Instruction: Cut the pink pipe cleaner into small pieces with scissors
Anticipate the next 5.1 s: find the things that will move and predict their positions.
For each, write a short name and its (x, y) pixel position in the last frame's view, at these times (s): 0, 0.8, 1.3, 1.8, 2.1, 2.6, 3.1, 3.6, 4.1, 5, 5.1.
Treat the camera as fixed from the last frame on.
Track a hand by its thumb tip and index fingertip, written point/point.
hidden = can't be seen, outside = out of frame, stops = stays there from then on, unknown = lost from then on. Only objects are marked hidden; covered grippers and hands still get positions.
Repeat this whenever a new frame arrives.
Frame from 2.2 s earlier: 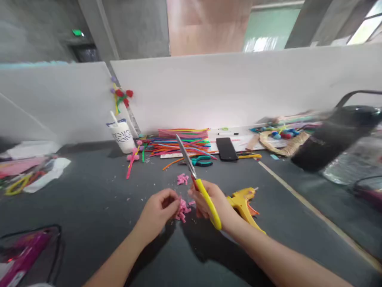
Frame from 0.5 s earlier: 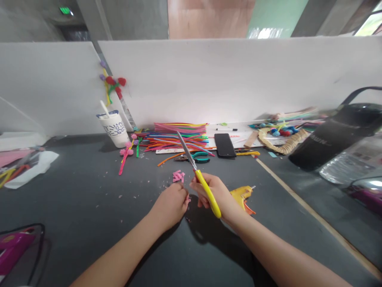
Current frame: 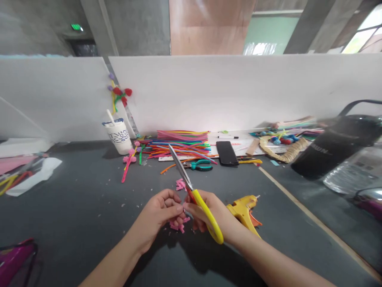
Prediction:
scissors with yellow and red handles: (193, 192) (190, 204) (187, 207) (187, 212) (184, 215) (183, 215) (184, 216) (184, 216) (184, 216) (196, 202) (199, 197)
short pink pipe cleaner piece: (183, 208) (181, 209) (180, 209) (148, 186) (145, 187) (143, 187) (143, 187) (142, 187) (143, 187) (169, 202) (179, 211)
left hand: (184, 206)/(182, 204) (184, 220)/(186, 222) (183, 221)/(185, 221) (150, 189)/(151, 188) (147, 191)/(148, 188) (147, 190)/(147, 187) (148, 190)/(147, 188) (147, 190)/(145, 186) (147, 190)/(147, 186) (172, 205)/(173, 211) (181, 214)/(183, 220)
right hand: (182, 206)/(190, 211) (185, 217)/(187, 217) (183, 217)/(188, 220) (181, 224)/(191, 218) (180, 225)/(187, 215) (180, 226)/(188, 213) (182, 225)/(190, 217) (183, 225)/(191, 217) (183, 224)/(192, 219) (184, 209)/(185, 215) (183, 208)/(184, 212)

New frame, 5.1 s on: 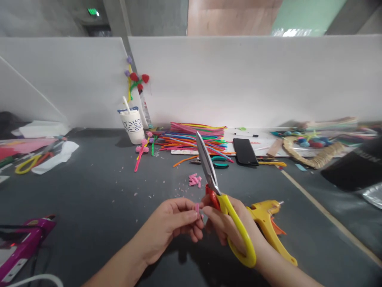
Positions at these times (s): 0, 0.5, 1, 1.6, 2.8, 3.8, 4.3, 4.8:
scissors with yellow and red handles: (220, 197) (213, 204) (200, 209) (198, 210) (199, 211) (214, 199) (200, 209) (197, 209)
short pink pipe cleaner piece: (198, 209) (198, 208) (163, 178) (162, 178) (161, 179) (201, 216) (166, 181) (161, 178)
left hand: (201, 212)/(204, 220) (205, 217)/(203, 217) (166, 182)/(169, 182) (165, 182)/(168, 181) (164, 182)/(166, 181) (205, 220)/(207, 226) (170, 186)/(171, 185) (164, 185)/(166, 185)
right hand: (202, 206)/(201, 210) (202, 212)/(208, 219) (195, 221)/(203, 208) (198, 220)/(204, 210) (198, 220)/(208, 217) (201, 213)/(206, 217) (195, 222)/(204, 220) (193, 218)/(201, 204)

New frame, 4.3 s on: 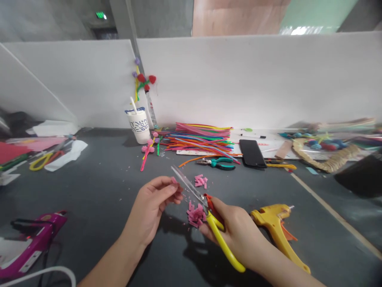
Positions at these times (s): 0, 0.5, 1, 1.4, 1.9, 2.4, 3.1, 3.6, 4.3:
scissors with yellow and red handles: (208, 210) (204, 210) (204, 210) (204, 211) (204, 210) (220, 205) (223, 205) (205, 210) (204, 212)
short pink pipe cleaner piece: (174, 181) (169, 178) (169, 178) (169, 179) (169, 179) (186, 190) (209, 218) (169, 179) (169, 178)
left hand: (178, 186)/(179, 185) (171, 185)/(174, 185) (172, 183)/(175, 184) (172, 182)/(175, 182) (172, 182)/(174, 183) (190, 194)/(192, 199) (216, 223)/(212, 224) (172, 184)/(173, 183) (172, 184)/(176, 183)
right hand: (203, 223)/(212, 221) (200, 219)/(207, 205) (202, 220)/(209, 210) (203, 221)/(210, 211) (206, 220)/(214, 215) (209, 210)/(212, 217) (212, 215)/(215, 220) (202, 222)/(209, 216) (203, 222)/(210, 214)

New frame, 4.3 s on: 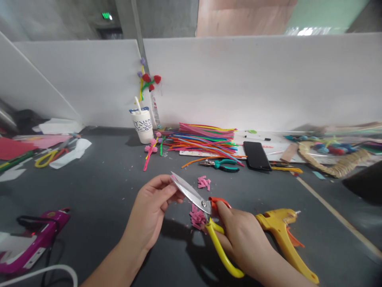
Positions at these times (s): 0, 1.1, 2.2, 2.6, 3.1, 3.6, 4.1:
scissors with yellow and red handles: (208, 214) (214, 212) (235, 204) (230, 203) (215, 210) (208, 214) (208, 215)
short pink pipe cleaner piece: (174, 179) (174, 178) (215, 224) (215, 222) (184, 187) (174, 180) (173, 181)
left hand: (177, 185)/(180, 184) (179, 183)/(179, 184) (219, 231)/(216, 236) (216, 232)/(215, 228) (188, 192)/(187, 191) (178, 188)/(180, 186) (178, 186)/(182, 184)
right hand: (207, 224)/(214, 217) (208, 220)/(219, 226) (217, 214)/(223, 221) (217, 217)/(220, 222) (207, 226)/(215, 218) (205, 225)/(212, 214) (204, 225)/(214, 219)

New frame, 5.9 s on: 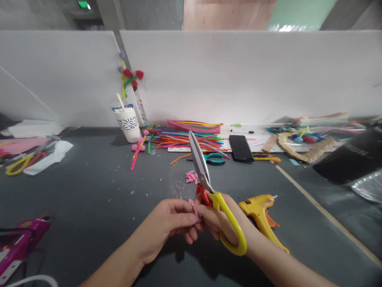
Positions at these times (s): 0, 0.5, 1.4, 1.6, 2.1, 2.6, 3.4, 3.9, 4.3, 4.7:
scissors with yellow and red handles: (213, 194) (200, 203) (191, 209) (191, 209) (192, 208) (206, 195) (216, 180) (213, 182) (201, 189) (190, 190)
short pink pipe cleaner piece: (196, 214) (166, 182) (155, 179) (154, 178) (153, 177) (173, 187) (181, 175) hidden hidden hidden
short pink pipe cleaner piece: hidden hidden hidden hidden hidden hidden hidden hidden (189, 207) (179, 205)
left hand: (199, 217)/(204, 223) (168, 186)/(167, 188) (158, 181)/(158, 184) (157, 181)/(158, 184) (157, 181)/(157, 185) (174, 190)/(175, 194) (181, 177)/(180, 184) (178, 201)/(181, 205) (190, 208)/(187, 206) (176, 194)/(173, 204)
right hand: (195, 206)/(198, 214) (197, 213)/(201, 209) (192, 218)/(199, 211) (193, 217)/(198, 210) (195, 217)/(200, 212) (200, 202)/(209, 207) (209, 186)/(215, 196) (207, 191)/(214, 198) (196, 205)/(196, 206) (187, 205)/(190, 207)

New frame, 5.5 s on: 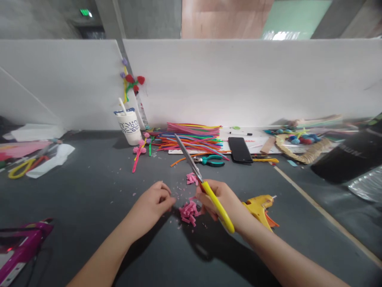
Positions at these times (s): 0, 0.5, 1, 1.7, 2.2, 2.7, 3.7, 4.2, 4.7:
scissors with yellow and red handles: (203, 183) (195, 195) (199, 190) (196, 195) (194, 199) (191, 207) stops
short pink pipe cleaner piece: (184, 208) (189, 207) (187, 201) (191, 208) (158, 177) (154, 176) stops
left hand: (174, 199)/(172, 208) (189, 211)/(190, 212) (187, 204)/(186, 207) (190, 212)/(191, 212) (161, 181)/(161, 181) (157, 181)/(158, 177) stops
right hand: (197, 199)/(201, 200) (194, 209)/(195, 209) (192, 205)/(192, 202) (192, 207)/(198, 209) (189, 207)/(198, 209) (192, 216)/(197, 210) (194, 216)/(197, 208) stops

